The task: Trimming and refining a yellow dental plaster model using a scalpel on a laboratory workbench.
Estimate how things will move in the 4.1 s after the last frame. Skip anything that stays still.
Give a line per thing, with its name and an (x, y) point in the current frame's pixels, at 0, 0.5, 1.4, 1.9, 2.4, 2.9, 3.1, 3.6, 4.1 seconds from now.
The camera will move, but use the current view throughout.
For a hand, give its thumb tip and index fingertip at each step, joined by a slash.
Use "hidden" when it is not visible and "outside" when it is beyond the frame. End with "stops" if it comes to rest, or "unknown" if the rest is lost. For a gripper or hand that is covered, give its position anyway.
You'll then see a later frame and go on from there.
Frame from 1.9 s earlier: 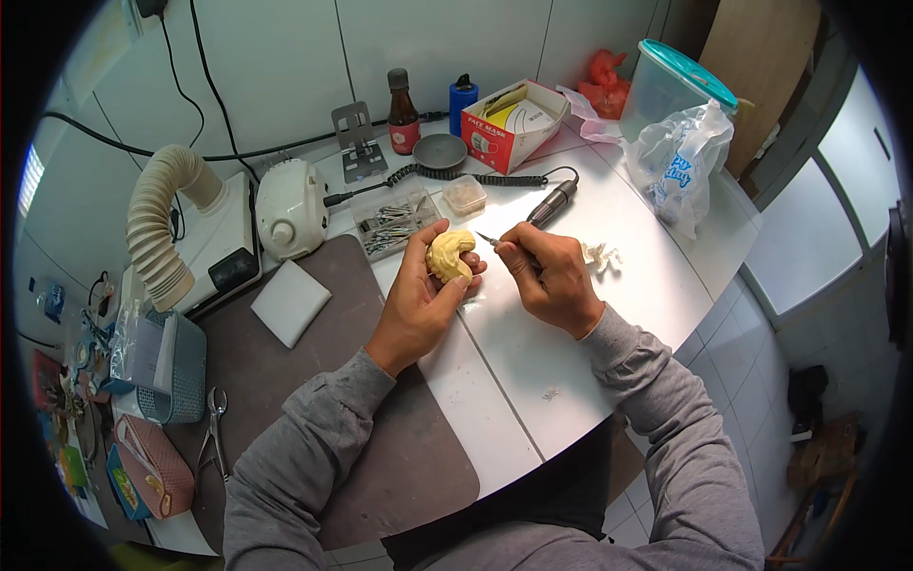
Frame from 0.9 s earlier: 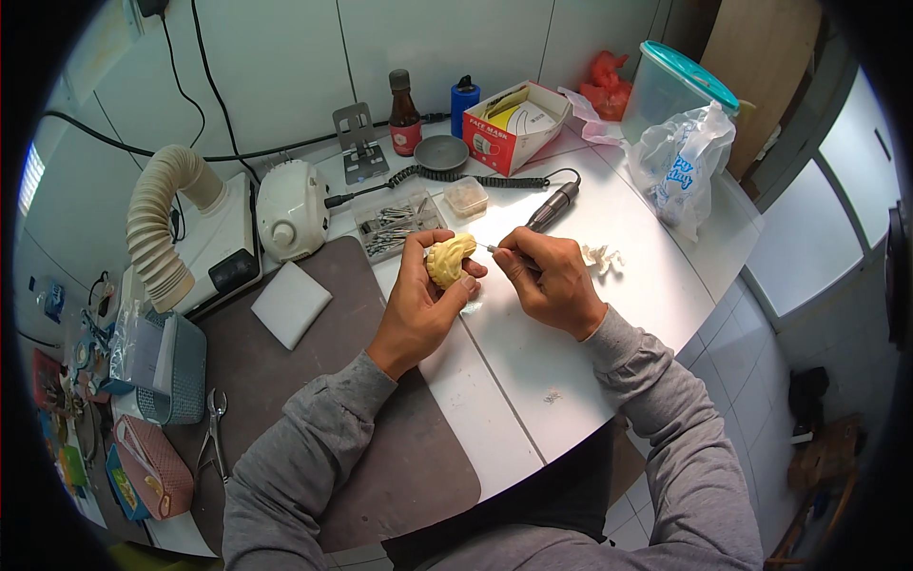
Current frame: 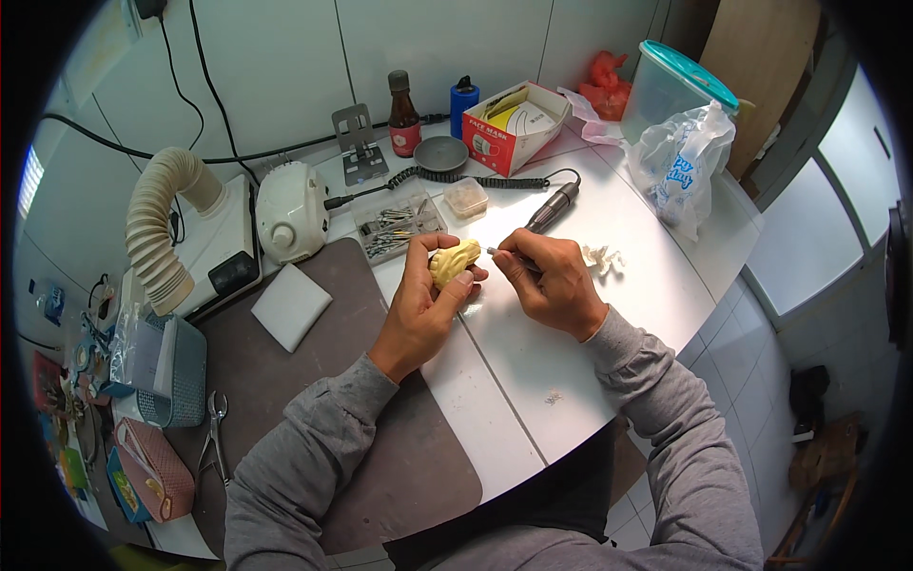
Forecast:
metal scalpel: (496, 252) (497, 252) (499, 251) (506, 260) (494, 273) (490, 262) (488, 262) (488, 264) (502, 241)
left hand: (468, 273)/(459, 244) (468, 275)/(457, 246) (467, 273)/(457, 240) (466, 265)/(446, 234) (450, 257)/(456, 243) (440, 243)/(447, 232) (433, 242)/(441, 227) (440, 248)/(446, 229) (454, 262)/(446, 229)

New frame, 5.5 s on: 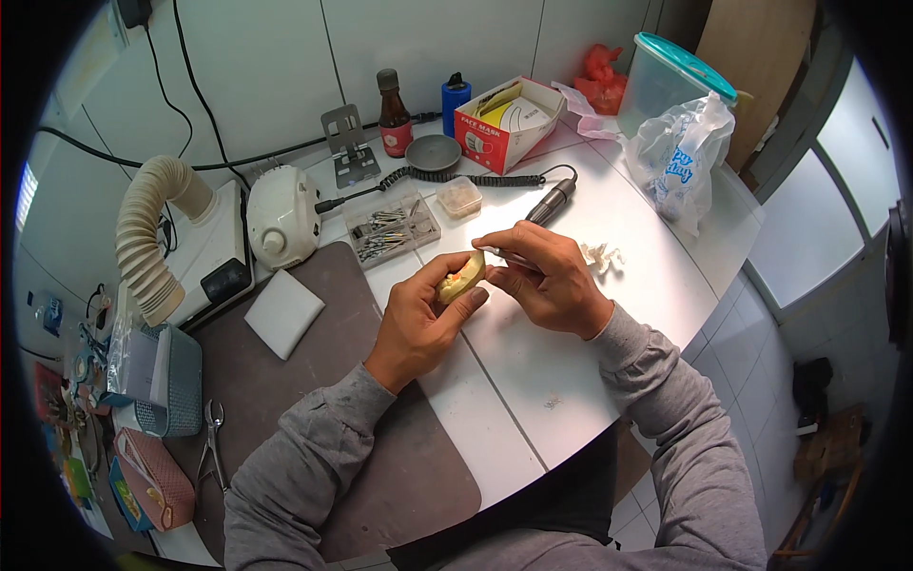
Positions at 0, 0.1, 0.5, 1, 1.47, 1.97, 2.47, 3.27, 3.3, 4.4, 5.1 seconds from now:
metal scalpel: (505, 257) (504, 254) (490, 256) (487, 262) (492, 265) (488, 271) (481, 280) hidden hidden (475, 284) (476, 287)
left hand: (479, 292)/(477, 263) (476, 289)/(472, 255) (469, 283)/(460, 236) (468, 277)/(462, 241) (483, 295)/(470, 246) (478, 290)/(457, 252) (479, 292)/(452, 249) (465, 294)/(448, 237) (465, 293)/(448, 237) (469, 287)/(456, 251) (468, 289)/(456, 249)
right hand: (491, 274)/(477, 243) (495, 265)/(481, 240) (503, 258)/(490, 252) (498, 264)/(491, 262) (496, 271)/(494, 268) (493, 277)/(492, 273) (489, 288)/(490, 282) unknown

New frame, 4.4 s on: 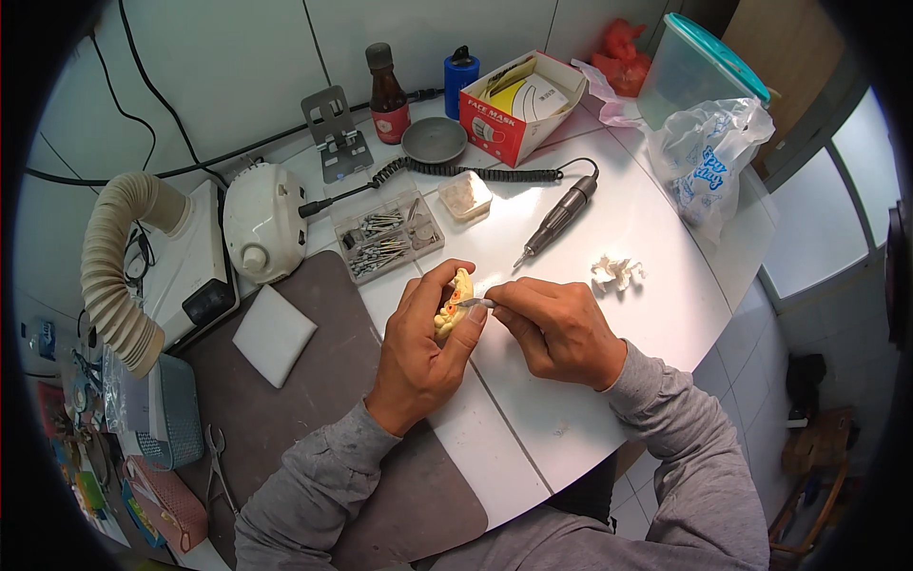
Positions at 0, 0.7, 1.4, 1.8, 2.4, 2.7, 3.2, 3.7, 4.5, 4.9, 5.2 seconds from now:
left hand: (478, 310)/(463, 264) (476, 311)/(462, 262) (476, 312)/(444, 251) (473, 309)/(444, 253) (477, 316)/(458, 264) (478, 313)/(463, 266) (478, 314)/(464, 269) (478, 313)/(461, 270) (475, 315)/(462, 270) (478, 312)/(465, 270) (481, 312)/(467, 277)

